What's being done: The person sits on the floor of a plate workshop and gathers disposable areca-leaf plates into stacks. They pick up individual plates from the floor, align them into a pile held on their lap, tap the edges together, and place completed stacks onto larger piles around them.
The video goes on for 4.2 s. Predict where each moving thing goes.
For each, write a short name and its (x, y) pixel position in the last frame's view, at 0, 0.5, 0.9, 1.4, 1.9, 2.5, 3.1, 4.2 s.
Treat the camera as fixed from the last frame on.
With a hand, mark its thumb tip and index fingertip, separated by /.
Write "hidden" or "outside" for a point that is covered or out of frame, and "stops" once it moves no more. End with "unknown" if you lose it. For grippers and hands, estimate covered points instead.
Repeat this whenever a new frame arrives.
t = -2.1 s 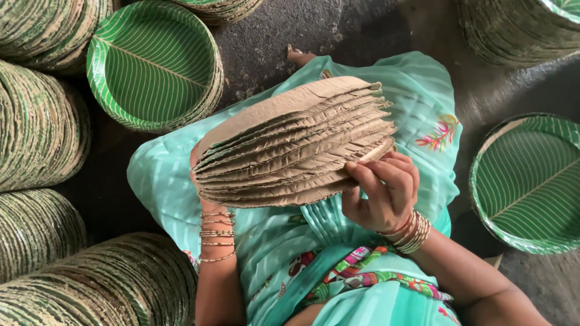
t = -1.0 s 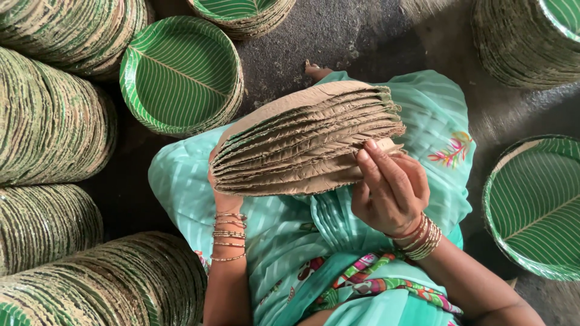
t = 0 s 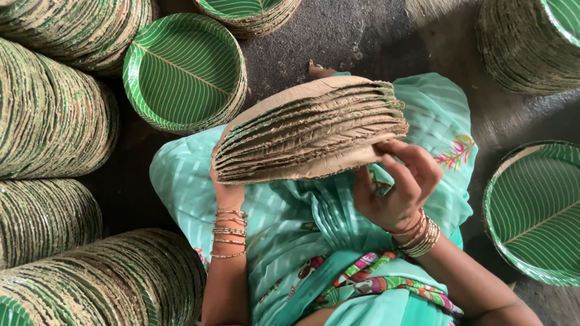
stack of green leaf-print plates: (308, 130) (310, 136) (311, 144) (312, 152) (312, 163) (311, 167) stops
left hand: (241, 154)/(226, 137) (235, 154)/(227, 139) (242, 155)/(230, 140) (237, 152)/(234, 138) stops
right hand: (368, 162)/(383, 158) (375, 171)/(387, 169) (377, 174)/(385, 147) (370, 180)/(376, 163) (375, 185)/(375, 157) (372, 187)/(375, 164) (370, 194)/(370, 155) (374, 187)/(366, 149)

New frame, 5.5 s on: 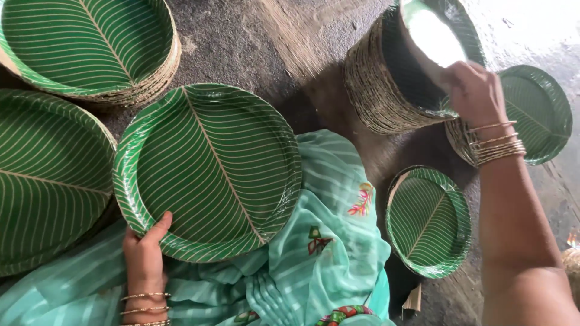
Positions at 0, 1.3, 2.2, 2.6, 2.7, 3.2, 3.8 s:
stack of green leaf-print plates: (208, 172) (205, 178) (203, 169) (198, 168) (199, 166) (201, 185) (77, 74)
green leaf-print plate: (441, 41) (442, 66) (415, 61) stops
left hand: (168, 215)/(154, 200) (164, 217)/(152, 203) (172, 218)/(154, 196) (174, 201)/(161, 181) (170, 197)/(157, 178) (189, 198)/(179, 176) (119, 154)/(90, 151)
right hand: (452, 78)/(447, 80) (399, 112)/(412, 109) (451, 106)/(462, 81) (253, 227)/(227, 216) (259, 225)/(228, 212) (272, 228)/(240, 214) (295, 218)/(305, 197)

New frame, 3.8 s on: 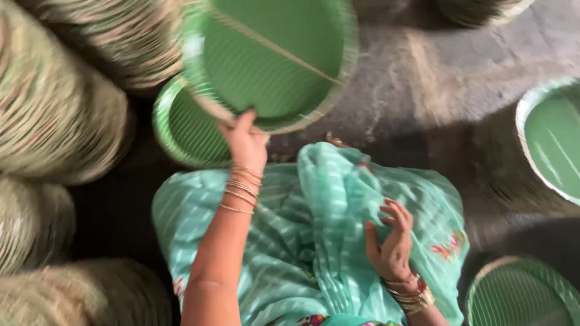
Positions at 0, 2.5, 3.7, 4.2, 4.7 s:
stack of green leaf-print plates: (269, 50) (231, 73) stops
stack of green leaf-print plates: hidden (542, 116) (349, 160) (345, 164) (343, 166)
right hand: (369, 222)/(390, 204) (508, 157)/(519, 180) (423, 195)/(467, 182) (411, 224)/(421, 225) (411, 226)/(415, 231)

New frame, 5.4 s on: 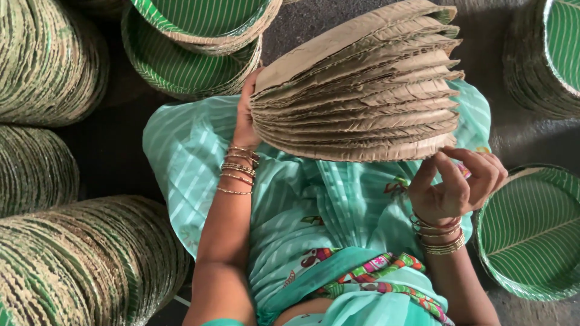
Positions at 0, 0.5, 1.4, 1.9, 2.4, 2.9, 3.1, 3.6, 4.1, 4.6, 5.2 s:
stack of green leaf-print plates: (355, 86) (358, 96) (353, 97) (357, 91) (368, 86) (368, 92) (370, 94) (374, 91) (363, 88) (353, 87) (356, 83)
left hand: (284, 106)/(263, 69) (287, 109)/(267, 72) (267, 99)/(261, 72) unknown
right hand: (432, 158)/(441, 155) (423, 161)/(435, 150) (422, 161)/(436, 157) (425, 156)/(435, 142) (406, 151)/(422, 142) (429, 157)/(451, 141) (426, 156)/(446, 142) (417, 156)/(430, 147) (424, 152)/(427, 147) (420, 150)/(421, 161) (418, 151)/(422, 165)

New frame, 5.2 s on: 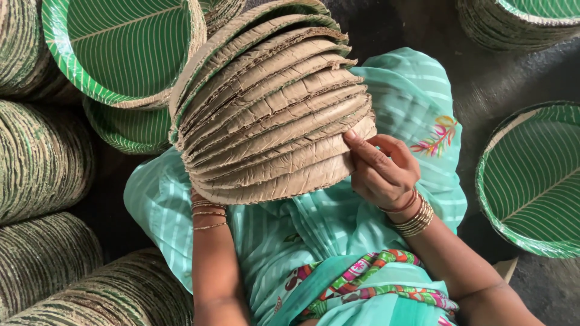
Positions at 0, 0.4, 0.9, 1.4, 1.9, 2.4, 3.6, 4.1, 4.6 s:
stack of green leaf-print plates: (272, 104) (273, 104) (282, 101) (274, 96) (271, 72) (297, 112) (275, 113) (281, 114) (278, 95)
green leaf-print plate: hidden hidden hidden hidden (299, 169) outside (487, 194) (487, 194) (551, 140)
right hand: (358, 149)/(364, 163) (363, 154)/(367, 164) (367, 157)/(370, 152) (362, 116)/(361, 117) (381, 156)/(414, 156) outside (331, 180)/(361, 169) (363, 193)/(415, 137) (484, 150)/(493, 143)

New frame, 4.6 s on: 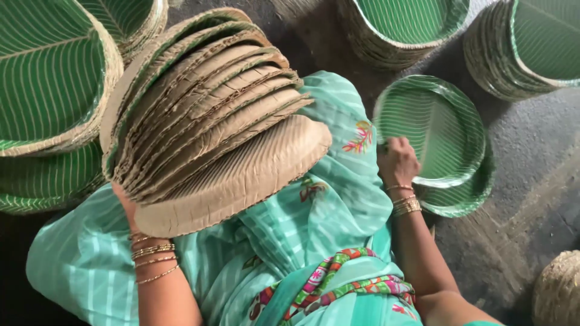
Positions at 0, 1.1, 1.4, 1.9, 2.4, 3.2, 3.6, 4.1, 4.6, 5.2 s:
stack of green leaf-print plates: (210, 122) (225, 147) (230, 157) (234, 168) (231, 174) (231, 177) (233, 184) (232, 188) (233, 194) (227, 195)
green leaf-print plate: (430, 131) (440, 178) stops
left hand: (140, 148)/(166, 129) (159, 176)/(143, 154) (165, 176)/(145, 153) (170, 177)/(149, 154) (154, 175)/(147, 158) (155, 176)/(148, 160) (155, 176)/(152, 162) (155, 178)/(151, 164) (159, 179)/(153, 165) (164, 182)/(157, 169)
right hand: (390, 147)/(395, 141) (305, 188)/(319, 184) (308, 205)/(324, 195) (301, 217)/(299, 180) (295, 220)/(292, 192) (294, 223)/(282, 182) (302, 232)/(287, 164) (290, 236)/(272, 173) (297, 235)/(279, 156) (296, 233)/(273, 163)

